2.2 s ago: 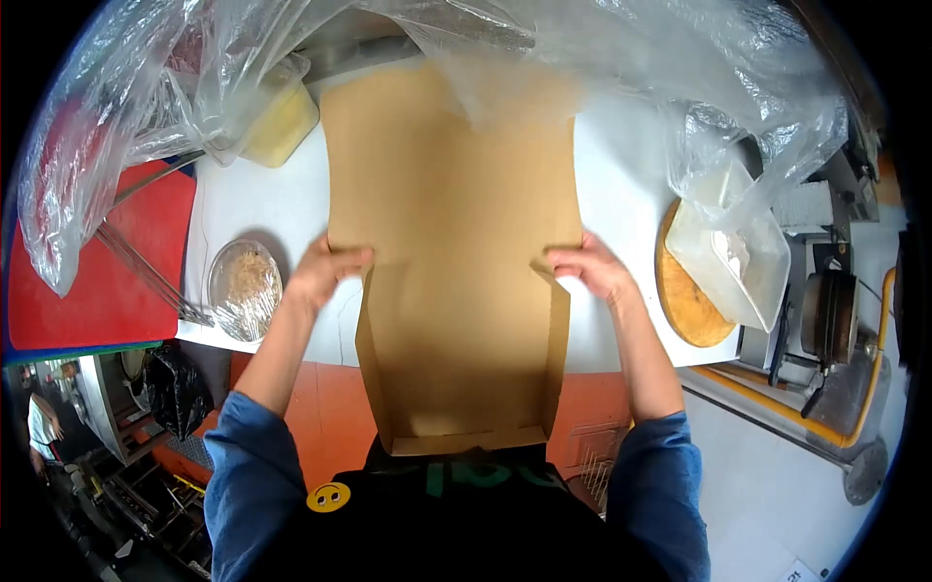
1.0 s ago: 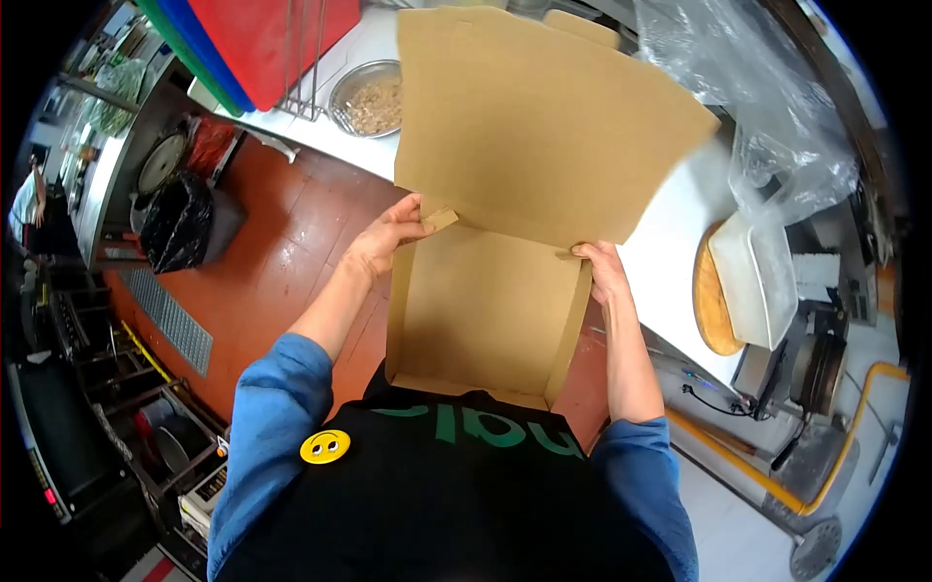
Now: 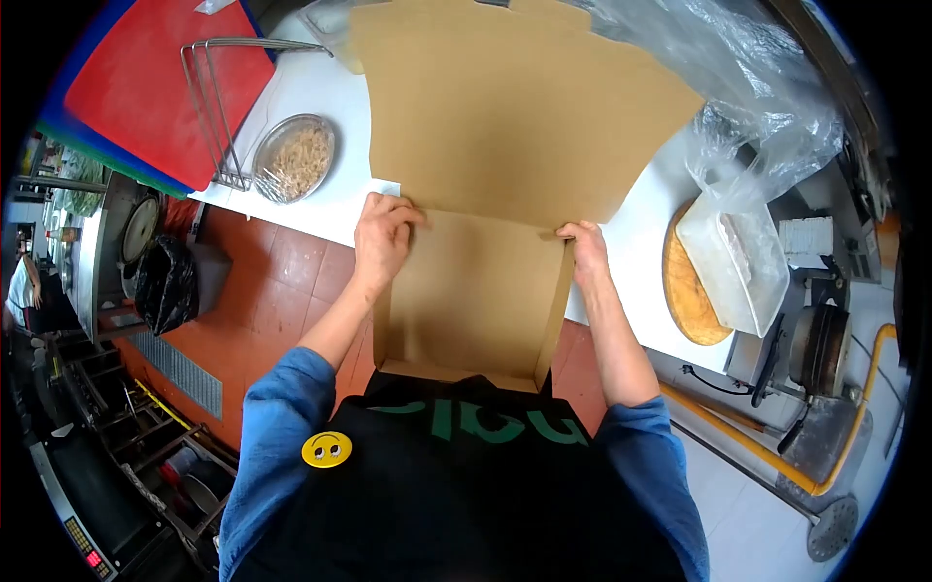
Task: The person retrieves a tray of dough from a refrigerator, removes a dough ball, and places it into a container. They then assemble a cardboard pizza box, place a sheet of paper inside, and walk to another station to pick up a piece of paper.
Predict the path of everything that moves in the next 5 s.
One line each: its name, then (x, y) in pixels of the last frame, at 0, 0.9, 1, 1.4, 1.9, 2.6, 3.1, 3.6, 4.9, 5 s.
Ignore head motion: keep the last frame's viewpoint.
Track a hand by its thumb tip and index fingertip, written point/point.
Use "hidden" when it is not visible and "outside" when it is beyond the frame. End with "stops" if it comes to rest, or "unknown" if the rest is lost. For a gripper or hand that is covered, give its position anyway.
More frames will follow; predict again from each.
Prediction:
brown cardboard pizza box: (488, 226) (481, 266) (481, 261) (494, 241) (494, 251) (482, 191) (472, 107) (477, 94) stops
large clear plastic sheet: (728, 73) (728, 73) (728, 73) (728, 73) (728, 73) (728, 73) (728, 73) (728, 73) outside outside
left hand: (402, 224)/(414, 213) (400, 185)/(391, 185) (397, 186)/(387, 186) (422, 168)/(407, 172) (430, 184)/(428, 163) (391, 262)/(387, 253) (362, 199)/(360, 196) outside unknown
right hand: (562, 228)/(558, 223) (598, 217)/(608, 198) (608, 213)/(619, 198) (598, 200)/(600, 199) (586, 221)/(592, 204) (574, 169)/(571, 150) (665, 145)/(671, 138) (778, 113)/(765, 109) unknown

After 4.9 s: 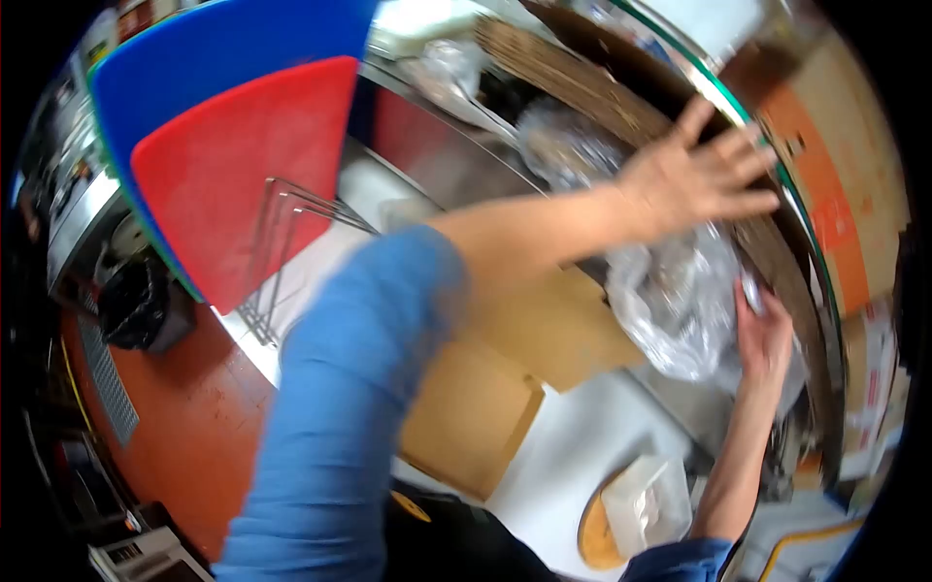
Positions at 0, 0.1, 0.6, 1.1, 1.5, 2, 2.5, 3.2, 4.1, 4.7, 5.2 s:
large clear plastic sheet: (670, 291) (682, 290) (713, 255) (744, 250) (736, 239) (699, 242) (700, 334) (706, 391) (706, 391) (706, 391) (702, 371)
stack of flat cardboard box blanks: (663, 138) (659, 133) (765, 225) (790, 231) (790, 231) (781, 257) (775, 272) (740, 292) (716, 261) (735, 289) (789, 281)
left hand: (712, 192)/(765, 201) (721, 193)/(764, 196) (719, 173)/(757, 188) (565, 155)/(583, 157) (544, 216)/(547, 207) (707, 217)/(742, 216) (703, 183)/(752, 208) (646, 245)/(676, 247) (668, 215)/(684, 216) (676, 231)/(697, 231) (668, 273)/(716, 272)
right hand: (763, 294)/(765, 269) (765, 305)/(760, 281) (670, 273)/(653, 244) (704, 222)/(704, 200) (698, 213)/(700, 188) (721, 222)/(719, 201) (643, 477)/(651, 465) (735, 467)/(757, 455) (765, 422)/(778, 402) (762, 449)/(770, 445) (812, 366)/(813, 342)

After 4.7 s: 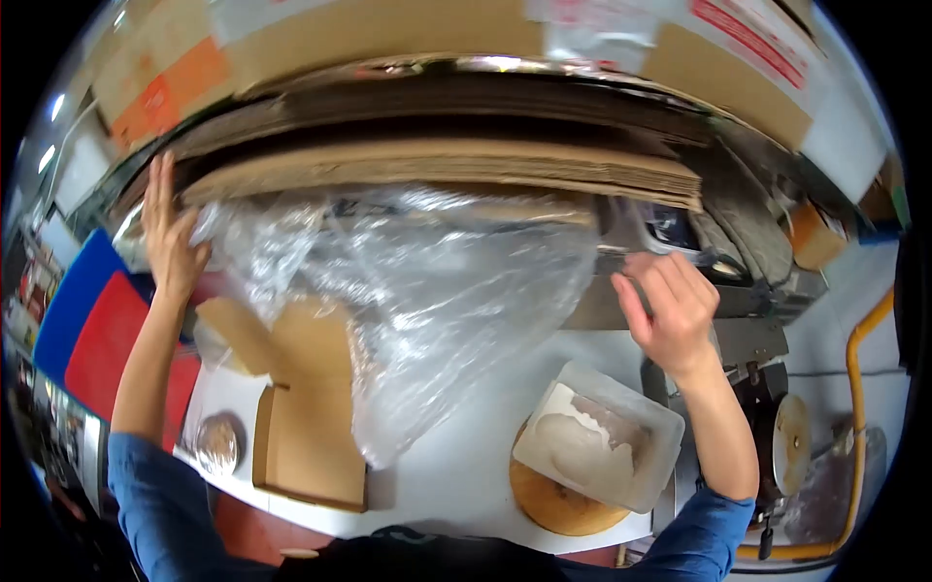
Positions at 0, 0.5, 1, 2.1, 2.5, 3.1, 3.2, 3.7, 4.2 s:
large clear plastic sheet: (422, 291) (368, 278) (367, 317) (311, 323) (324, 319) (341, 292) (321, 289) (268, 304) (277, 294)
stack of flat cardboard box blanks: (437, 153) (284, 126) (261, 157) (277, 176) (316, 200) (316, 200) (316, 200) (227, 207) (265, 157)
left hand: (193, 233)/(195, 218) (192, 267)/(195, 233) (292, 459)/(297, 442) (221, 308)/(219, 303) (175, 293)/(206, 305) (254, 262)/(270, 256) (259, 263)/(272, 254) (164, 265)/(156, 245) (173, 208)/(154, 173)
right hand: (629, 283)/(632, 268) (449, 117)/(358, 112) (445, 131)/(362, 127) (462, 152)/(369, 159) (514, 298)/(522, 265) (356, 310)/(362, 300) (302, 304)/(304, 287) (232, 339)/(248, 322) (233, 249)/(269, 232)

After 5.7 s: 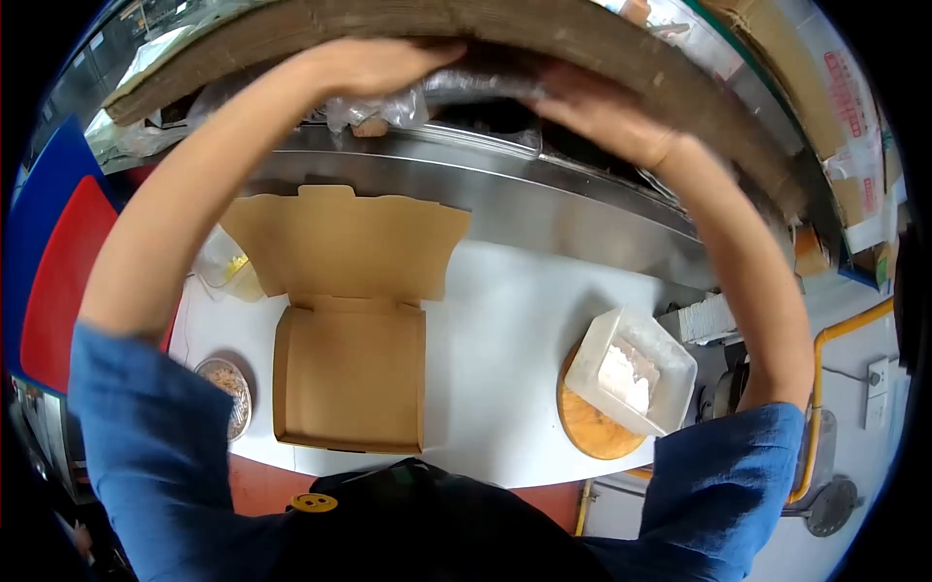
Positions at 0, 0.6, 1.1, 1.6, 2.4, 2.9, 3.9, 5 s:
large clear plastic sheet: (444, 90) (433, 55) (402, 76) (351, 99) (351, 99) hidden hidden hidden
stack of flat cardboard box blanks: (510, 26) outside outside outside (423, 11) (330, 115) hidden hidden
small clear plastic bag: hidden hidden hidden hidden (144, 270) (263, 352) (168, 329) hidden
left hand: (469, 46)/(443, 42) (407, 187)/(456, 110) (424, 28)/(429, 17) (400, 47)/(393, 47) (72, 334)/(65, 322) (229, 451)/(234, 453) outside outside
right hand: (572, 100)/(524, 86) (577, 76)/(537, 52) (581, 81)/(520, 71) (462, 84)/(395, 61) (486, 59)/(406, 53) (313, 441)/(294, 418) (242, 425)/(245, 429) (90, 534)/(88, 529)

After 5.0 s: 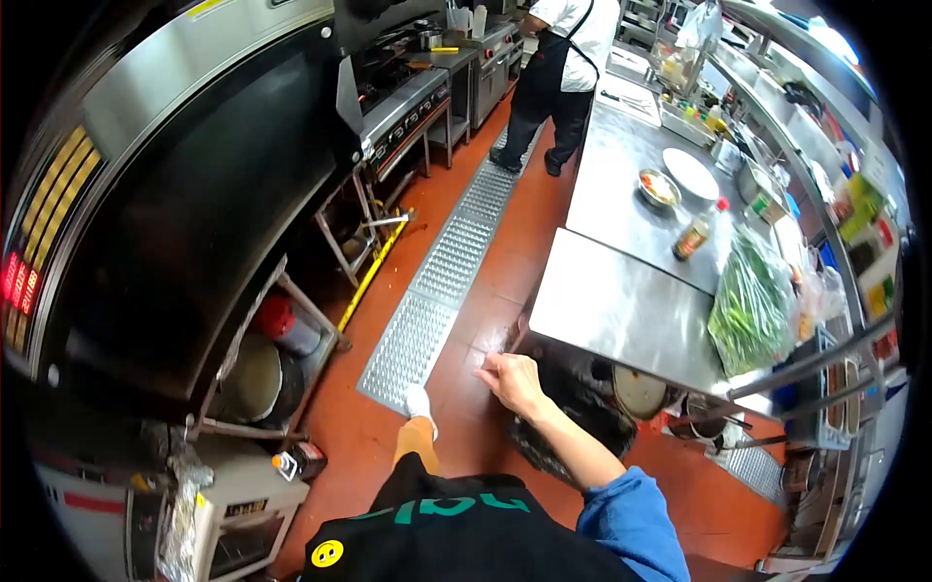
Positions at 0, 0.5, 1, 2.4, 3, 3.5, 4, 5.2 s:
left hand: (326, 534)/(327, 536) (408, 231)/(409, 234) (438, 186)/(439, 188) (543, 91)/(541, 92) (567, 71)/(565, 73) unknown
right hand: (483, 372)/(495, 371) (553, 251)/(563, 246) (535, 116)/(536, 110) (617, 62)/(620, 63) (669, 23)/(671, 21) unknown

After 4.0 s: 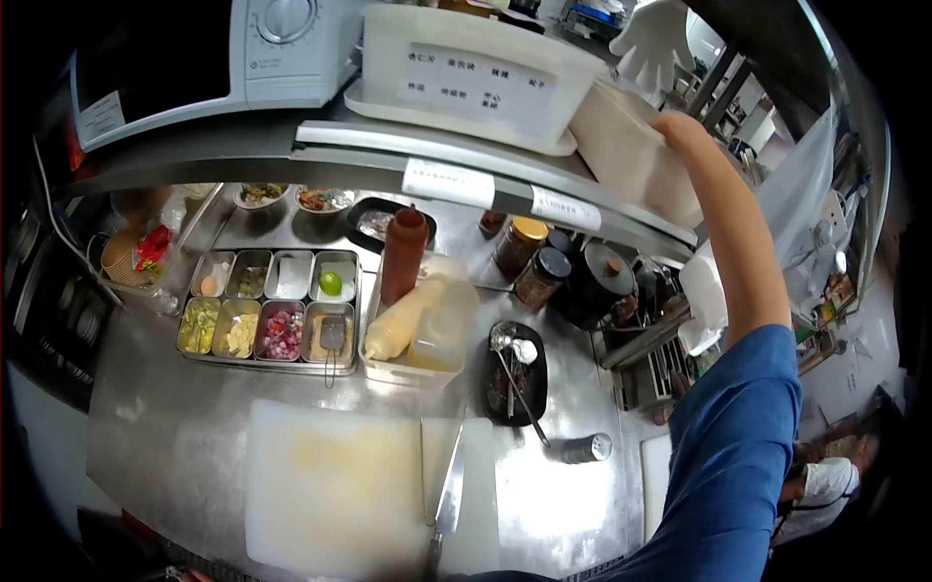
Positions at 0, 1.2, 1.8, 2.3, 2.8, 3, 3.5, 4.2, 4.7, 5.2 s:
brown printed paper sheet: hidden (672, 474) outside (738, 553) (756, 551) (789, 523) (801, 466) (808, 455) (810, 441) (810, 400)
left hand: (196, 570)/(177, 571) (668, 514)/(686, 414) outside (734, 532)/(731, 534) (815, 380)/(808, 358) (799, 438)/(795, 435) (801, 453)/(799, 458) (807, 449)/(805, 449) (810, 433)/(808, 432) (808, 396)/(807, 398)
right hand: (644, 136)/(640, 128) (669, 553)/(678, 553) outside (744, 571)/(741, 569) (764, 553)/(760, 552) (789, 517)/(787, 520) (807, 478)/(803, 479) (811, 465)/(809, 467) (812, 451)/(811, 452) (814, 402)/(813, 404)

